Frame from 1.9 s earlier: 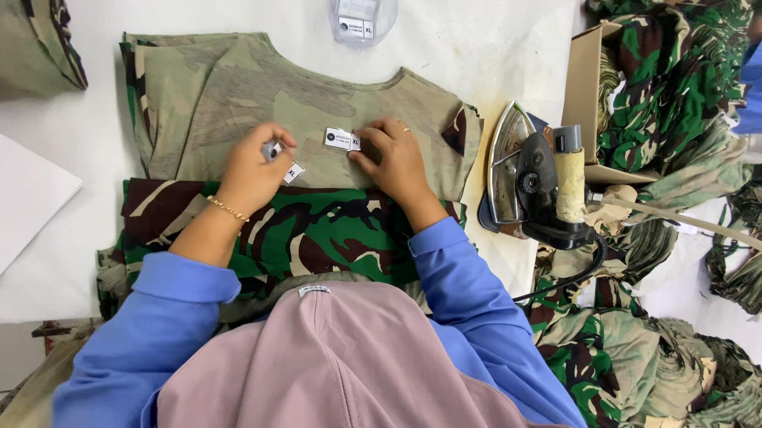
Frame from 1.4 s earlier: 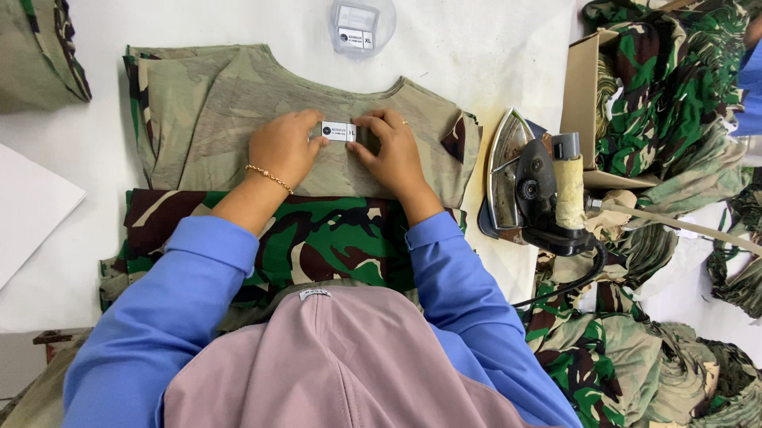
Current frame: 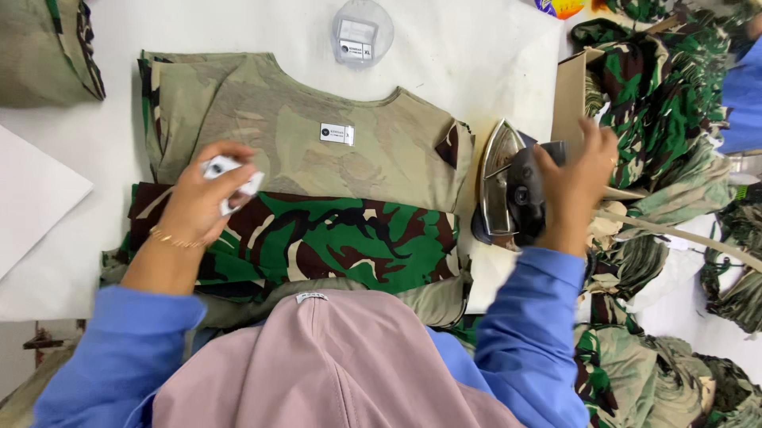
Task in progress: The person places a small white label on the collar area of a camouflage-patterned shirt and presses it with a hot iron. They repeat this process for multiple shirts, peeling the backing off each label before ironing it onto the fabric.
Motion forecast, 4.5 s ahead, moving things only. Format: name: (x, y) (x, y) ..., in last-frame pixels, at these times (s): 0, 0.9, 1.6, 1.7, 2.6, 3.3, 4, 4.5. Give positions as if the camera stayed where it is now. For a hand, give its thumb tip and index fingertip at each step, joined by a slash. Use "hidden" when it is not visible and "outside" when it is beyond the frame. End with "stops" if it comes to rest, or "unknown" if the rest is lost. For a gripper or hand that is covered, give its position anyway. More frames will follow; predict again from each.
steam iron with taped handle: (526, 190) (359, 131) (529, 196) stops
bunch of white size labels: (233, 182) (252, 233) (185, 269) (177, 268) (194, 247) (241, 249) (234, 117) (236, 70)
camouflage shirt panel: (316, 241) (316, 241) (316, 241) (316, 241) (296, 235) (318, 234) (323, 172) (321, 145)
left hand: (253, 171)/(246, 152) (254, 225)/(255, 202) (198, 246)/(196, 230) (200, 245)/(196, 233) (192, 247)/(199, 239) (235, 256)/(234, 243) (257, 128)/(247, 122) (252, 75)/(243, 64)
right hand: (536, 152)/(581, 121) (330, 86)/(362, 91) (524, 155)/(547, 167) (546, 159)/(555, 174) (345, 247)/(352, 251) (417, 265)/(417, 262) (405, 150)/(411, 149) (416, 112)/(427, 114)

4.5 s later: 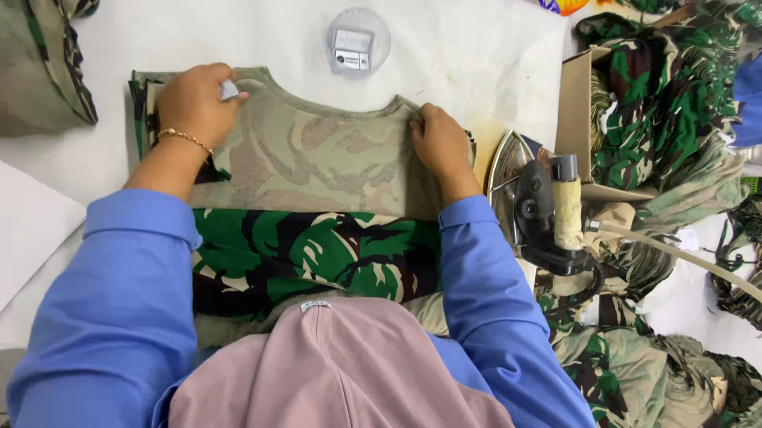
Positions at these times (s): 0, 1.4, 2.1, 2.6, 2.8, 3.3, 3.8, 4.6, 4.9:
bunch of white size labels: (229, 90) (133, 93) (268, 134) (303, 235) (311, 257) (275, 174) (301, 190) (310, 156) (310, 157)
camouflage shirt panel: (319, 160) (291, 160) (318, 163) (311, 177) stops
left hand: (245, 94)/(235, 84) (145, 103)/(132, 94) (270, 130)/(274, 112) (302, 225)/(339, 192) (315, 243)/(347, 215) (300, 184)/(292, 168) (304, 193)/(300, 185) (319, 165)/(318, 141) (318, 165)/(319, 144)
right hand: (414, 124)/(426, 125) (310, 162)/(302, 120) (385, 163)/(390, 126) (337, 222)/(330, 201) (334, 241)/(336, 234) (355, 169)/(353, 172) (353, 178)/(350, 153) (343, 163)/(342, 147) (345, 165)/(344, 150)

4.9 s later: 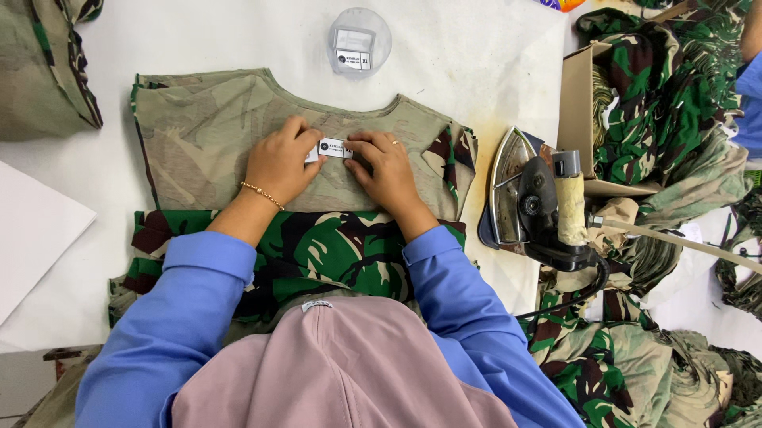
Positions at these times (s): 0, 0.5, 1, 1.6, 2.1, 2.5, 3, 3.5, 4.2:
steam iron with taped handle: (539, 200) (539, 200) (539, 200) (539, 200) (539, 200) (540, 200) (444, 184) (390, 159) (543, 208)
bunch of white size labels: (311, 155) (307, 151) (289, 170) (312, 163) (309, 164) (190, 201) (186, 266) (216, 240) (240, 317)
left hand: (318, 162)/(319, 141) (318, 163)/(316, 138) (305, 179)/(297, 158) (321, 168)/(316, 149) (321, 167)/(314, 146) (235, 191)/(223, 173) (196, 233)/(206, 220) (242, 229)/(246, 218) (255, 317)/(260, 311)
right hand: (346, 162)/(344, 147) (350, 162)/(352, 142) (513, 175)/(513, 166) (346, 200)/(349, 164) (350, 197)/(353, 166) (557, 186)/(576, 183) (451, 171)/(481, 147) (377, 126)/(407, 118) (562, 168)/(594, 166)

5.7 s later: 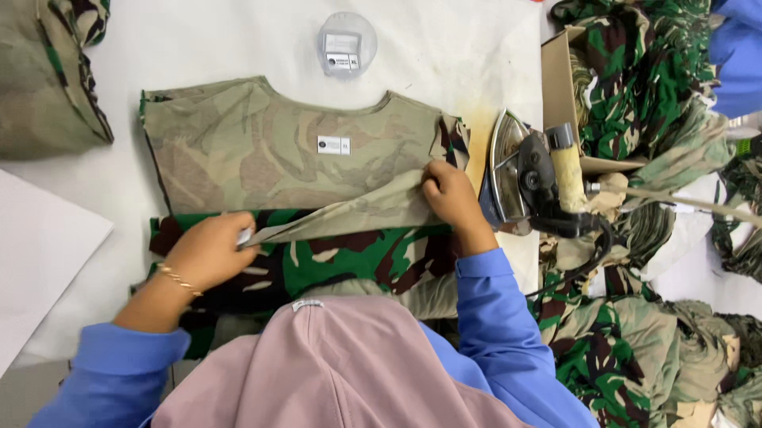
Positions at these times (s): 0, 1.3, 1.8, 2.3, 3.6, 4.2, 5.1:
steam iron with taped handle: (539, 175) (539, 175) (539, 175) (539, 175) (539, 175) (539, 175) (525, 181)
bunch of white size labels: (245, 238) (309, 184) (278, 181) (288, 225) hidden hidden (154, 234)
camouflage shirt panel: (333, 218) (323, 150) (319, 157) (317, 165) stops
left hand: (255, 249)/(247, 238) (306, 178)/(311, 174) (274, 171)/(289, 161) (295, 246)/(328, 182) (318, 170)/(318, 143) (315, 164)/(316, 141) (182, 220)/(175, 202)
right hand: (427, 180)/(423, 181) (333, 200)/(325, 174) (352, 188)/(344, 153) (326, 209)/(319, 194) (346, 168)/(346, 147) (346, 164)/(345, 141) (544, 163)/(554, 164)

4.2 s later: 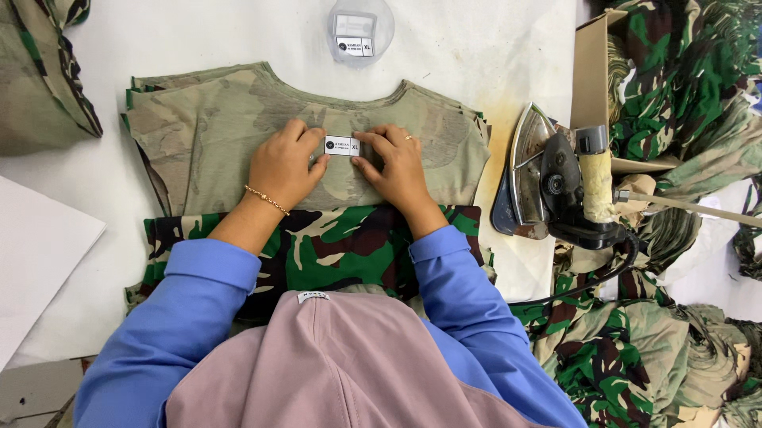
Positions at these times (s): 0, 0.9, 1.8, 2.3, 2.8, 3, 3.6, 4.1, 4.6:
steam iron with taped handle: (563, 178) (553, 187) (462, 162) (553, 177) stops
bunch of white size labels: hidden (144, 242) (174, 267) (250, 293) hidden hidden hidden hidden hidden
left hand: (321, 162)/(324, 137) (175, 226)/(166, 207) (201, 252)/(196, 235) (269, 290)/(271, 274) (296, 295)/(300, 278) (322, 307)/(318, 283) (280, 302)/(282, 296) (285, 289)/(285, 284) (188, 267)/(215, 245)
right hand: (355, 162)/(355, 137) (579, 172)/(588, 172) (448, 115)/(483, 112) (565, 138)/(603, 137) (333, 276)/(343, 269) (337, 266)/(349, 264) (340, 295)/(342, 289) (325, 296)/(332, 280) (482, 255)/(469, 245)

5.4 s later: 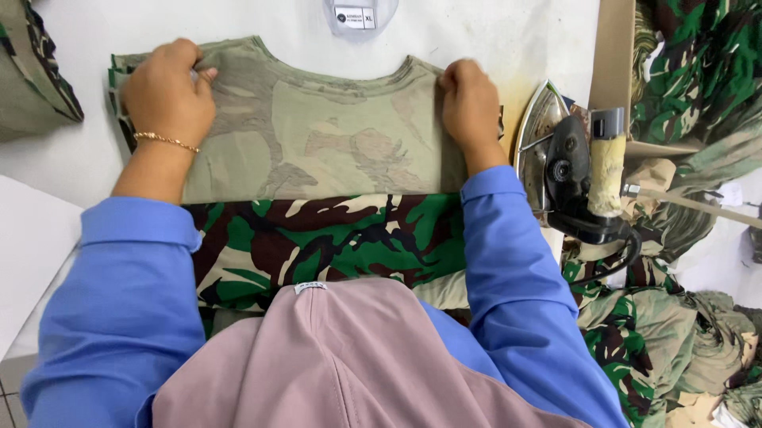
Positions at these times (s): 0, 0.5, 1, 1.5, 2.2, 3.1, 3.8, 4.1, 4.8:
bunch of white size labels: hidden hidden hidden hidden hidden (295, 237) (276, 211) hidden hidden
white XL label: hidden hidden hidden hidden hidden hidden (337, 197) (353, 128) (336, 131)
camouflage shirt panel: (321, 137) (320, 145) (333, 144) (333, 142) (311, 147) (313, 156) stops
left hand: (205, 68)/(191, 76) (192, 61)/(190, 60) (315, 103)/(304, 101) (310, 91)/(304, 86) (253, 102)/(263, 106) (290, 224)/(324, 171) (273, 191)/(286, 164) (317, 153)/(311, 123) (313, 155)/(310, 123)
right hand: (452, 85)/(450, 82) (453, 89)/(453, 87) (368, 114)/(367, 107) (371, 102)/(371, 101) (341, 169)/(327, 134) (296, 248)/(296, 226) (349, 194)/(346, 186) (341, 139)/(351, 116) (344, 149)/(352, 118)

